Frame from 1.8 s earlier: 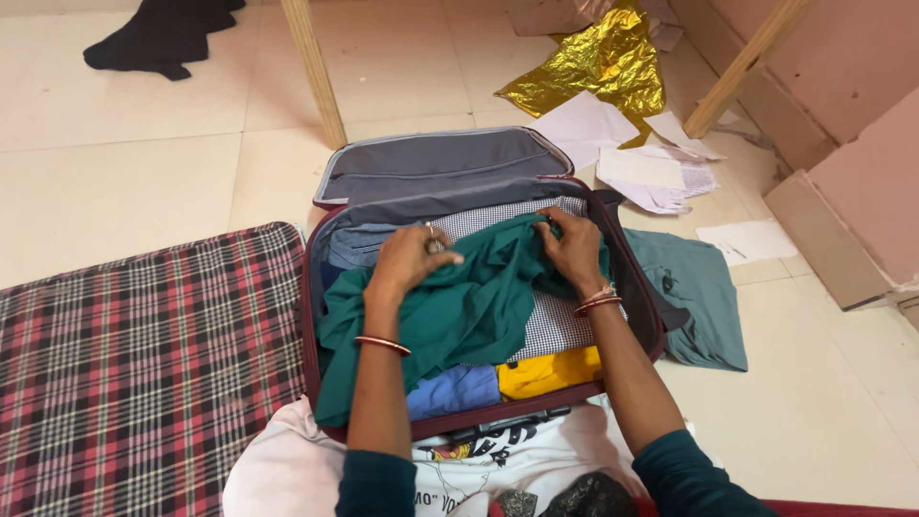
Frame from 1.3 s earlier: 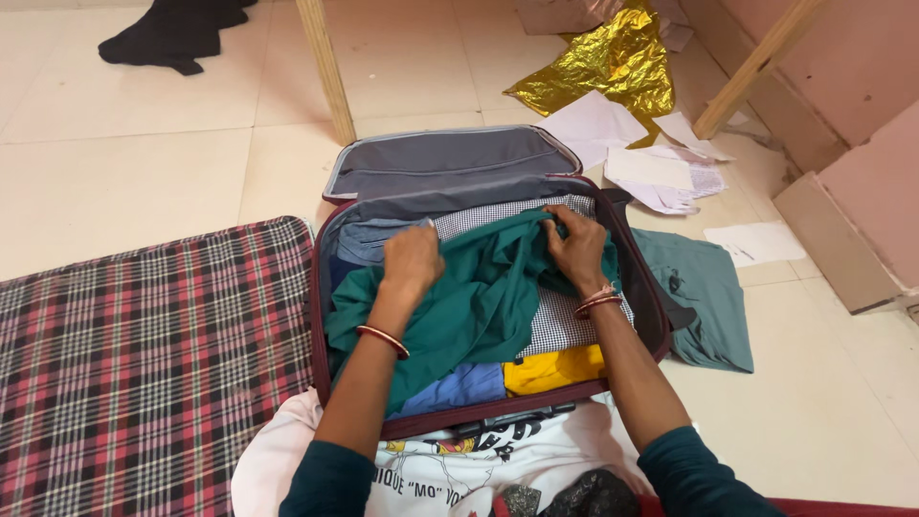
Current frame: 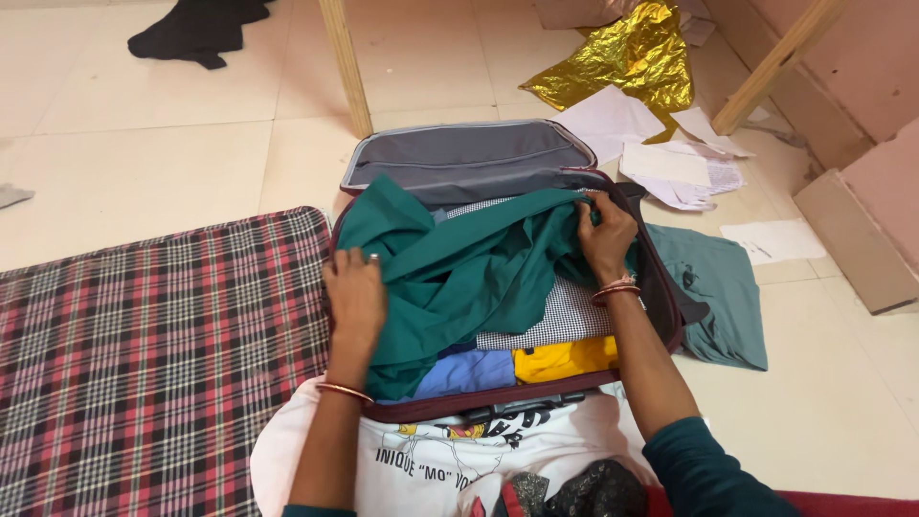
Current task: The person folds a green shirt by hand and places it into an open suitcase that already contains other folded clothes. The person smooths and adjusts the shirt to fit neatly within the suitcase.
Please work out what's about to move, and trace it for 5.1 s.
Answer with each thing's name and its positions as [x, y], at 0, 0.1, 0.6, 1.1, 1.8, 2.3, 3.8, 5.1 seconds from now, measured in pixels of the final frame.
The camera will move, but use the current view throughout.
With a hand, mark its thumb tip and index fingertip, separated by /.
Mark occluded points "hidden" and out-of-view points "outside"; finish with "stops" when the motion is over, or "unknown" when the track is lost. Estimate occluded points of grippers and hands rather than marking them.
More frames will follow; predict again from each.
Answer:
dark green shirt: [459, 276] [459, 275] [449, 272] [473, 244] [482, 258] [475, 258] [486, 283] [506, 265]
left hand: [378, 277]/[374, 253] [415, 282]/[407, 246] [540, 242]/[519, 239] [478, 259]/[479, 254] [450, 227]/[453, 214] [424, 216]/[433, 203] [487, 251]/[483, 227] [492, 279]/[481, 264]
right hand: [581, 201]/[585, 193] [582, 200]/[585, 193] [582, 202]/[586, 195] [580, 203]/[584, 194] [577, 202]/[581, 192] [574, 210]/[569, 200] [520, 238]/[529, 237] [552, 211]/[564, 220]

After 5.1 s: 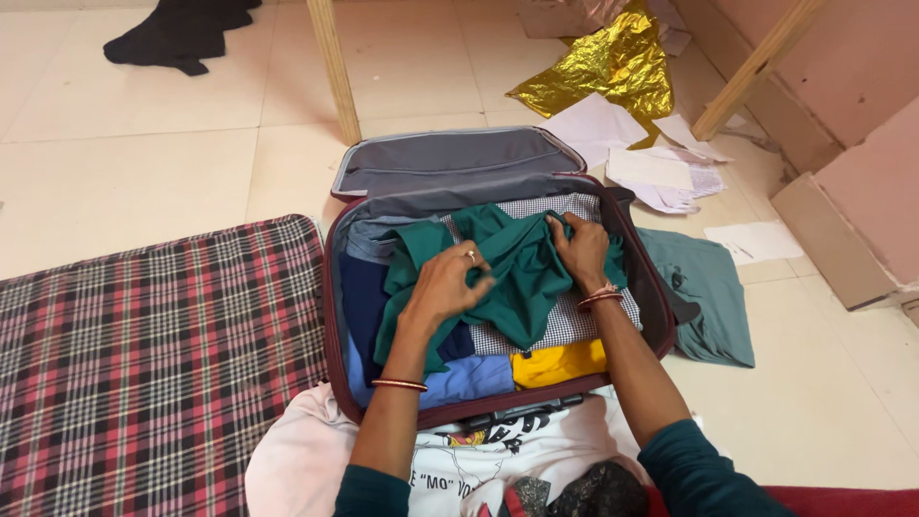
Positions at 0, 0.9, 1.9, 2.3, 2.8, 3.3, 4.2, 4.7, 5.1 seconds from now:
dark green shirt: [505, 270] [494, 268] [500, 278] [494, 278] [493, 273] stops
left hand: [493, 284]/[482, 269] [448, 236]/[444, 227] [494, 256]/[484, 239] [421, 237]/[427, 229] [417, 229]/[409, 200] [375, 238]/[376, 232] [489, 335]/[479, 297] [494, 348]/[480, 318] [448, 312]/[441, 308]
right hand: [549, 217]/[559, 225] [561, 224]/[548, 222] [507, 251]/[506, 239] [518, 243]/[520, 237] [533, 236]/[535, 228] [536, 231]/[538, 224] stops

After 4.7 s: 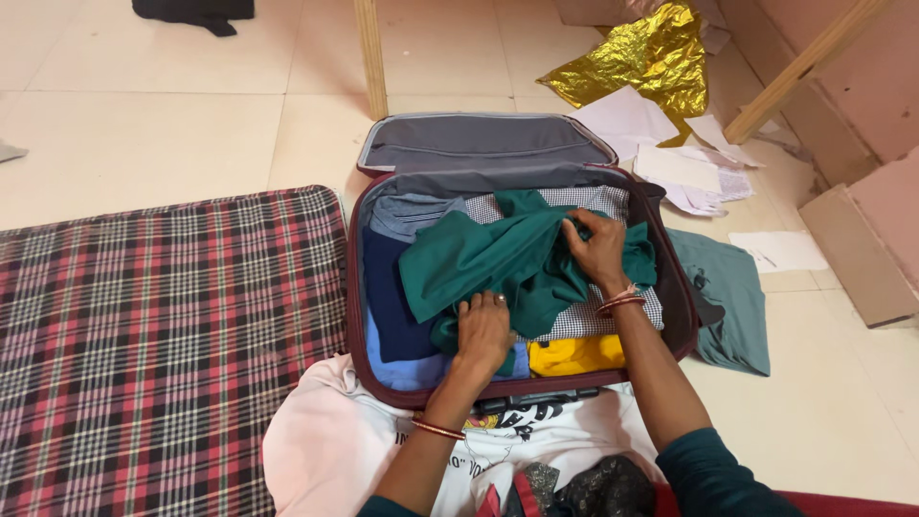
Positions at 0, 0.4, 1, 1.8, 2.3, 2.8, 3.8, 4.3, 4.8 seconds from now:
dark green shirt: [514, 263] [514, 257] [512, 260] [518, 258] [512, 254] [504, 248] [495, 237] stops
left hand: [513, 335]/[500, 303] [472, 294]/[465, 290] [447, 284]/[449, 276] [419, 257]/[421, 249] [394, 236]/[388, 223] [358, 235]/[352, 236] [445, 245]/[439, 262] [505, 265]/[497, 268] [507, 267]/[501, 270]
right hand: [564, 221]/[567, 214] [567, 219]/[569, 213] [569, 219]/[571, 212] [569, 220]/[571, 212] [568, 221]/[571, 213] [563, 243]/[576, 192] [634, 176]/[628, 187] [510, 276]/[513, 241] [544, 263]/[537, 247]

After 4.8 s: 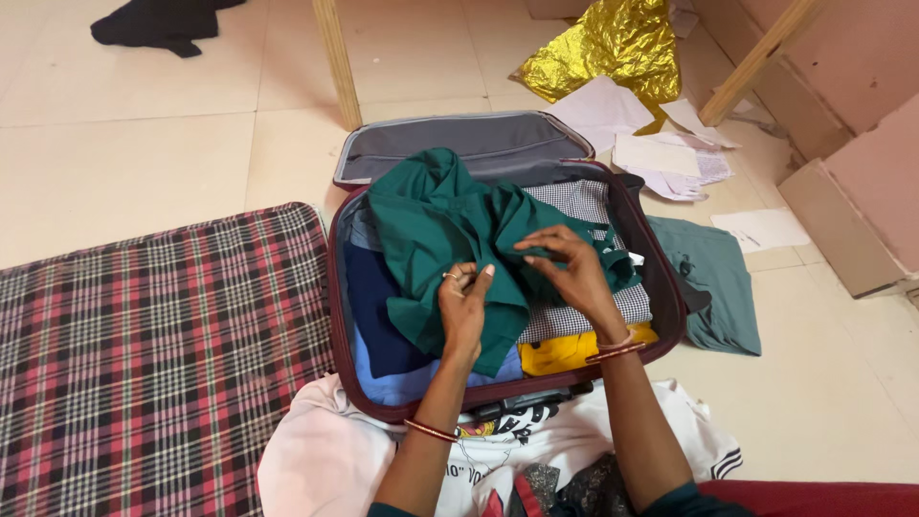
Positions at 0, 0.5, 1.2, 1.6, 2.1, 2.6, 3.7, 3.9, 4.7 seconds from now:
dark green shirt: [481, 244] [483, 249] [506, 261] [510, 260] [515, 265] [515, 265] [502, 241] [504, 243] [539, 228]
left hand: [490, 269]/[484, 273] [493, 274]/[493, 282] [474, 275]/[456, 248] [491, 320]/[471, 316] [497, 162]/[502, 148] [470, 175]/[468, 169] [393, 216]/[370, 196] [393, 215]/[381, 201] [367, 194]/[367, 183]
right hand: [526, 263]/[518, 247] [506, 303]/[504, 269] [579, 247]/[578, 238] [543, 248]/[555, 248] [544, 249]/[553, 251] [563, 240]/[565, 239] [617, 217]/[626, 220] [616, 216]/[624, 219] [712, 191]/[710, 181]

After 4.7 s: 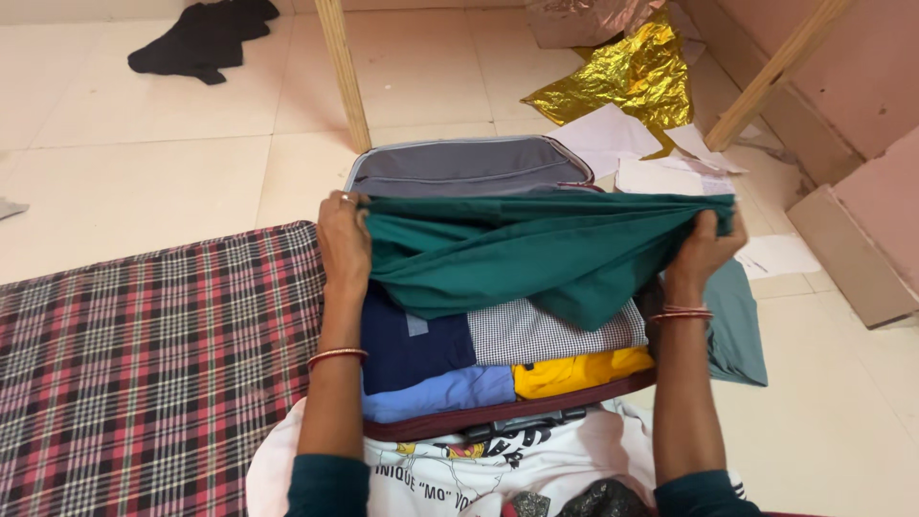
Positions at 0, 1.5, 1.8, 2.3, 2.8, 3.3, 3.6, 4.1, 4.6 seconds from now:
dark green shirt: [531, 247] [513, 134] [503, 287] [501, 274] [506, 282] [501, 271] [503, 278] stops
left hand: [364, 214]/[363, 203] [231, 182]/[254, 156] [362, 401]/[353, 362] [459, 265]/[429, 222] [441, 239]/[434, 206] [412, 164]/[401, 166] [452, 231]/[442, 197] [422, 257]/[391, 227] [421, 255]/[391, 225]
right hand: [706, 211]/[704, 201] [769, 105]/[776, 88] [713, 268]/[701, 242] [512, 277]/[508, 241] [576, 239]/[584, 212] [577, 241]/[584, 214] [577, 240]/[584, 214] [592, 229]/[613, 199] [591, 195]/[602, 170]

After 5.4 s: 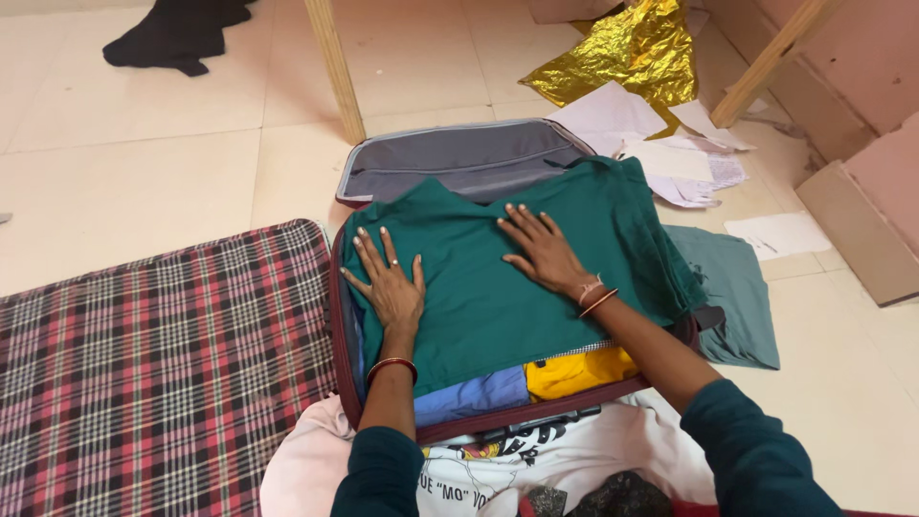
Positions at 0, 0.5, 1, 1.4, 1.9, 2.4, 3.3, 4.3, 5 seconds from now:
dark green shirt: [505, 280] [504, 278] [507, 277] [503, 281] [507, 279] [511, 272] [523, 274] [485, 282] [467, 304]
left hand: [417, 255]/[381, 228] [417, 255]/[380, 228] [414, 254]/[377, 226] [376, 281]/[352, 270] [371, 285]/[353, 270] [376, 269]/[350, 262] [370, 292]/[343, 260] [362, 265]/[357, 271] [373, 346]/[339, 348]
right hand: [508, 254]/[506, 214] [553, 227]/[572, 184] [649, 219]/[665, 235] [651, 221]/[662, 245] [501, 286]/[504, 257] [412, 364]/[397, 339] [447, 328]/[444, 287] [554, 252]/[573, 221] [551, 256]/[567, 230]

